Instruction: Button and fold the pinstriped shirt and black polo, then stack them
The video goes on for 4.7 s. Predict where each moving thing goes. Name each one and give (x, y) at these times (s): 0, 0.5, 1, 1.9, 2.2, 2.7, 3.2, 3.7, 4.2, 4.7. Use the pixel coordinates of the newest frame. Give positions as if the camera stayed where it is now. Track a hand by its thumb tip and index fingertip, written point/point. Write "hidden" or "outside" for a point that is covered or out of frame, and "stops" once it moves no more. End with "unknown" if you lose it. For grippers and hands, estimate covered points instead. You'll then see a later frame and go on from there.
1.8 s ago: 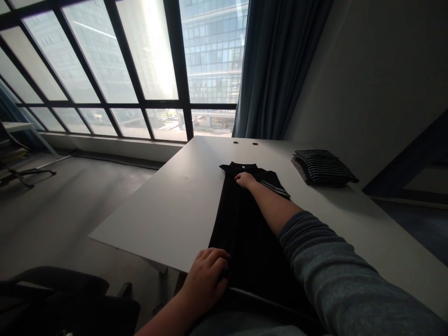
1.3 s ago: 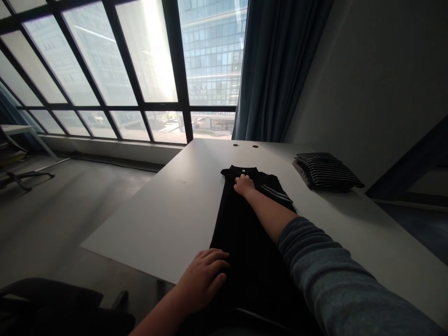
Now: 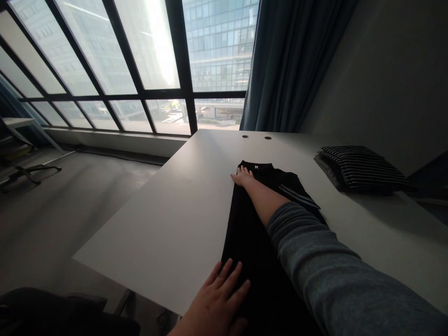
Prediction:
black polo shirt: (262, 238) (262, 241) (264, 240) (274, 248) (271, 245) (272, 252) (277, 261) (272, 256) (281, 250) (279, 244)
left hand: (242, 326)/(252, 284) (247, 329)/(255, 289) (256, 309)/(258, 266) (241, 272)/(240, 242) (238, 306)/(244, 266) (232, 320)/(244, 286) outside outside outside/(309, 327) outside
right hand: (230, 172)/(238, 167) (232, 171)/(237, 165) (233, 175)/(238, 169) (225, 203)/(226, 190) (224, 191)/(227, 180) (220, 201)/(218, 185) (217, 232)/(208, 215) (226, 198)/(223, 185) (319, 207)/(311, 199) (331, 210)/(320, 205)

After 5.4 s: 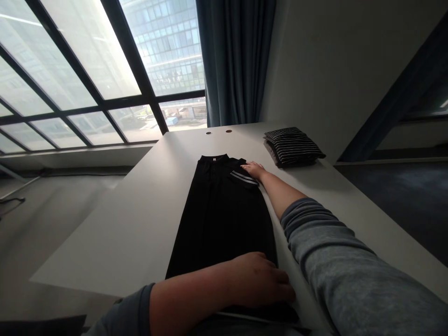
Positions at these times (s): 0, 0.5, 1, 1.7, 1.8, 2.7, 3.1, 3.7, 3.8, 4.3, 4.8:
black polo shirt: (224, 219) (222, 217) (212, 221) (208, 219) (209, 220) (212, 225) (215, 222) (217, 218) stops
left hand: (282, 303)/(281, 296) (269, 302)/(268, 296) (236, 308)/(237, 303) (204, 318)/(204, 302) (207, 321)/(207, 302) (211, 192)/(207, 191) (214, 181)/(211, 183) (212, 180)/(213, 176) (212, 181)/(214, 176) (210, 181)/(212, 180) (211, 181)/(212, 180)
right hand: (244, 167)/(241, 166) (242, 166)/(236, 161) (227, 164)/(224, 161) (209, 168)/(212, 167) (209, 169)/(212, 167) (231, 176)/(230, 171) (228, 180)/(227, 176) (220, 165)/(216, 164) (219, 164)/(216, 164) (219, 161)/(219, 161) (218, 166)/(219, 164)

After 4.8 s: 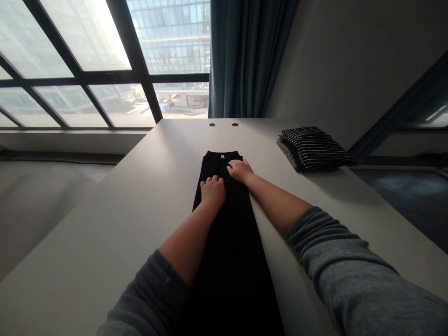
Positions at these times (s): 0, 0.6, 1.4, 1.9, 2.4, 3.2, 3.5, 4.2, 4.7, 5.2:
black polo shirt: (227, 227) (226, 230) (225, 237) (227, 244) (230, 254) (234, 277) (232, 264) (231, 262) (229, 250) (228, 247)
left hand: (224, 185)/(224, 183) (238, 195)/(229, 181) outside outside outside outside outside outside (225, 313)/(223, 275) (228, 320)/(224, 276)
right hand: (229, 166)/(228, 163) (231, 166)/(231, 163) (233, 241)/(226, 220) (259, 331)/(242, 303) outside outside outside outside outside/(231, 292) outside/(231, 292)

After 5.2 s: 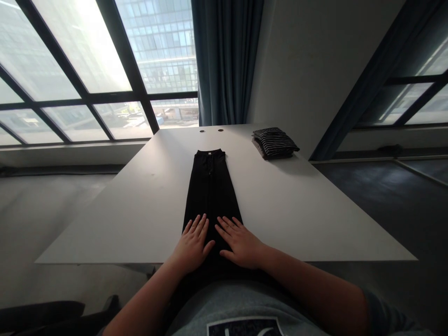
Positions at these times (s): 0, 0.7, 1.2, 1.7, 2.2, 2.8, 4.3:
left hand: (213, 241)/(210, 220) (210, 229)/(212, 214) (227, 240)/(234, 221) (227, 241)/(234, 220) (227, 241)/(235, 219) (227, 241)/(235, 221) (179, 263)/(191, 254)
right hand: (219, 255)/(214, 226) (223, 224)/(214, 208) (215, 185)/(214, 174) (216, 168)/(220, 161) (212, 162)/(219, 155) (213, 158)/(216, 152) (250, 262)/(237, 253)

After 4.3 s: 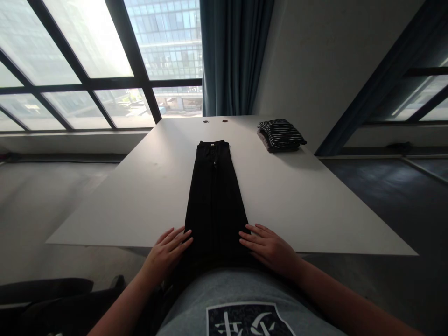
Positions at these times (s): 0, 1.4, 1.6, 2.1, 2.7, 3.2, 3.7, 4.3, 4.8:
black polo shirt: (216, 196) (215, 177) (215, 177) (215, 176) (216, 176) (216, 177) (219, 190) (220, 196) (221, 200)
left hand: (182, 248)/(194, 240) (191, 181)/(191, 180) (193, 182)/(193, 183) (201, 187)/(203, 181) (215, 214)/(221, 197) (211, 218)/(221, 207) (217, 242)/(228, 226) (197, 165)/(196, 162) (203, 157)/(200, 156)
right hand: (251, 250)/(239, 241) (237, 177)/(236, 180) (235, 180)/(234, 180) (234, 185)/(231, 177) (224, 213)/(219, 196) (231, 223)/(222, 205) (239, 247)/(227, 224) (237, 163)/(238, 161) (228, 157)/(232, 153)

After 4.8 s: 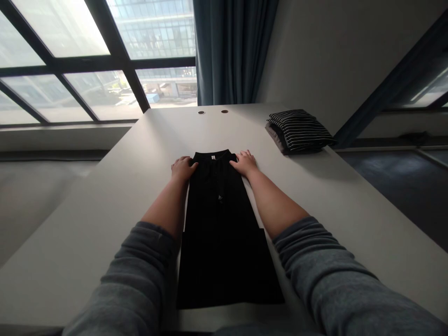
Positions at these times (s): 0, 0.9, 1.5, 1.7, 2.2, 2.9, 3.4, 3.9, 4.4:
black polo shirt: (222, 219) (221, 217) (222, 222) (222, 227) stops
left hand: (197, 164)/(194, 161) (199, 160)/(197, 151) (197, 170)/(194, 164) (195, 179)/(195, 174) (188, 193)/(201, 188) (213, 196)/(215, 181) (197, 192)/(195, 177) (193, 192)/(188, 180) (200, 195)/(191, 184)
right hand: (230, 162)/(234, 156) (231, 156)/(234, 139) (235, 166)/(233, 157) (239, 176)/(233, 172) (248, 191)/(230, 189) (226, 194)/(225, 177) (231, 198)/(228, 181) (235, 196)/(231, 195) (231, 195)/(239, 183)

